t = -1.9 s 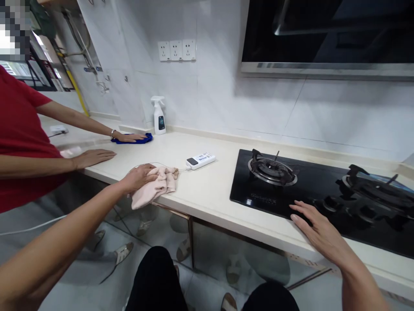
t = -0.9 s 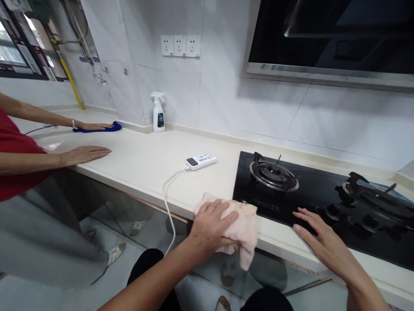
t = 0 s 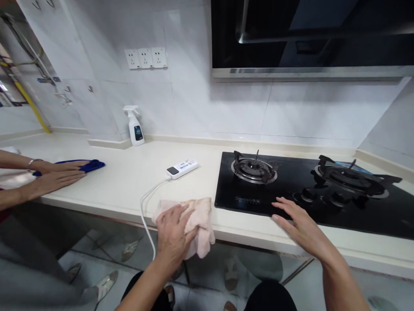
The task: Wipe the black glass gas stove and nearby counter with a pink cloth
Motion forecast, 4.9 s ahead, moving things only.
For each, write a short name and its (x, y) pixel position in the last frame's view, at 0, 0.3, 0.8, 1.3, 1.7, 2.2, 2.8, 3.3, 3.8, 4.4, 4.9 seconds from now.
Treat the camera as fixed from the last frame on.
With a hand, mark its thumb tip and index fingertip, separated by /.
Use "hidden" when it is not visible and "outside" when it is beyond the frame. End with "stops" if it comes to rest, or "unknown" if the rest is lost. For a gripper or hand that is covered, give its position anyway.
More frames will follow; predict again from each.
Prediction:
pink cloth: (193, 222) (196, 204) (220, 218) (156, 219) (192, 222) (229, 227) (236, 232) (297, 242) (361, 244) outside (376, 244)
left hand: (195, 224)/(192, 212) (191, 196)/(193, 195) (234, 238)/(227, 215) (154, 228)/(156, 206) (194, 238)/(196, 214) (256, 253)/(260, 228) (207, 198)/(207, 192) (210, 206)/(209, 197) (208, 209)/(209, 197) (208, 209)/(209, 198) (212, 206)/(212, 199)
right hand: (274, 217)/(271, 206) (274, 216)/(271, 206) (275, 216)/(272, 206) (275, 217)/(272, 206) (275, 216)/(272, 207) (254, 236)/(249, 219) (203, 236)/(209, 218) (285, 249)/(289, 224) unknown

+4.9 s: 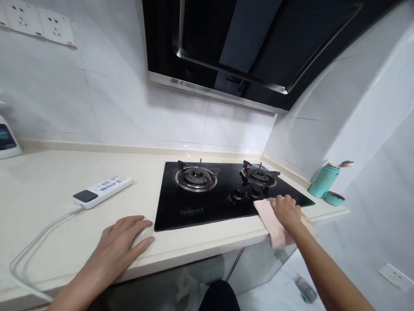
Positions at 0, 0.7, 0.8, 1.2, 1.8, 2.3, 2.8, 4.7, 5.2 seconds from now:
pink cloth: (277, 222) (268, 220) (269, 216) (268, 203) (266, 206) (257, 200) (275, 198) hidden (202, 226)
left hand: (152, 236)/(152, 226) (180, 197)/(179, 193) (180, 197)/(179, 194) (179, 197)/(179, 196) (177, 199)/(178, 196) (176, 199)/(178, 196) (177, 199)/(178, 196) (181, 200)/(181, 194) (180, 199)/(180, 194)
right hand: (274, 201)/(278, 203) (266, 195)/(268, 199) (272, 192)/(273, 196) (279, 184)/(280, 187) (266, 204)/(267, 186) (253, 192)/(261, 182) (273, 194)/(281, 188) unknown

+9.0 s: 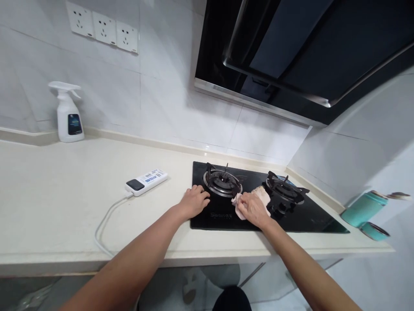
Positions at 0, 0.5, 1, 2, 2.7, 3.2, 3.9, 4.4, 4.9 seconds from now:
pink cloth: (254, 202) (229, 205) (203, 210) (234, 230) (259, 214) (262, 222) (258, 200) (257, 191) (260, 196)
left hand: (208, 199)/(210, 198) (204, 183)/(204, 183) (200, 179)/(198, 184) (206, 192)/(207, 193) (207, 194)/(209, 195) (207, 195)/(209, 196) (207, 195)/(209, 196) (208, 197)/(210, 199) (208, 199)/(210, 199)
right hand: (238, 202)/(239, 207) (213, 200)/(214, 209) (185, 217)/(193, 223) (228, 244)/(235, 232) (250, 203)/(246, 195) (240, 218)/(240, 221) unknown

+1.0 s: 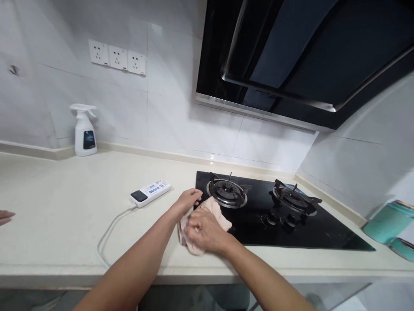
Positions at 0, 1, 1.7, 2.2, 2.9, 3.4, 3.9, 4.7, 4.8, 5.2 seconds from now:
pink cloth: (206, 223) (239, 245) (265, 228) (268, 236) (265, 212) (264, 202) (267, 207) (267, 205) stops
left hand: (202, 190)/(201, 194) (209, 203)/(210, 204) (210, 205)/(212, 206) (210, 207)/(212, 207) (210, 207)/(212, 208) (211, 209)/(214, 210) (211, 211)/(213, 211) (214, 214)/(214, 214) stops
right hand: (187, 230)/(195, 237) (232, 261)/(239, 248) (255, 215)/(251, 206) (245, 232)/(245, 236) unknown

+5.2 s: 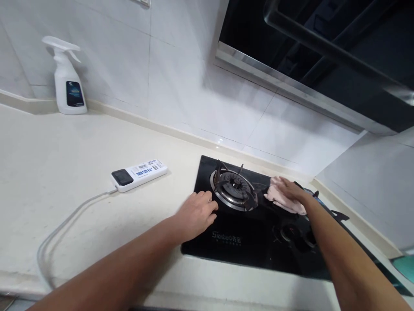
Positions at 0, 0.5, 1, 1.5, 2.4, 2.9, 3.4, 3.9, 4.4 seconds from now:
pink cloth: (277, 207) (276, 203) (268, 213) (259, 228) outside (352, 281) (252, 279) (188, 275) (375, 300)
left hand: (215, 213)/(215, 212) (215, 213)/(217, 211) (217, 213)/(217, 211) (215, 211)/(216, 210) (215, 213)/(216, 210) (217, 212)/(217, 210) (227, 214)/(224, 212) (224, 198)/(219, 195) (228, 213)/(222, 208)

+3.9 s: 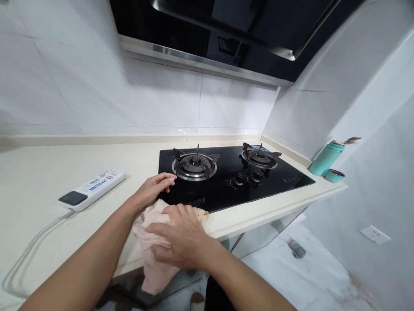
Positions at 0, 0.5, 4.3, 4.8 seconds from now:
pink cloth: (162, 242) (293, 196) hidden hidden
left hand: (175, 178)/(176, 179) (183, 187)/(183, 187) stops
right hand: (148, 253)/(145, 231) (293, 193)/(299, 187) unknown

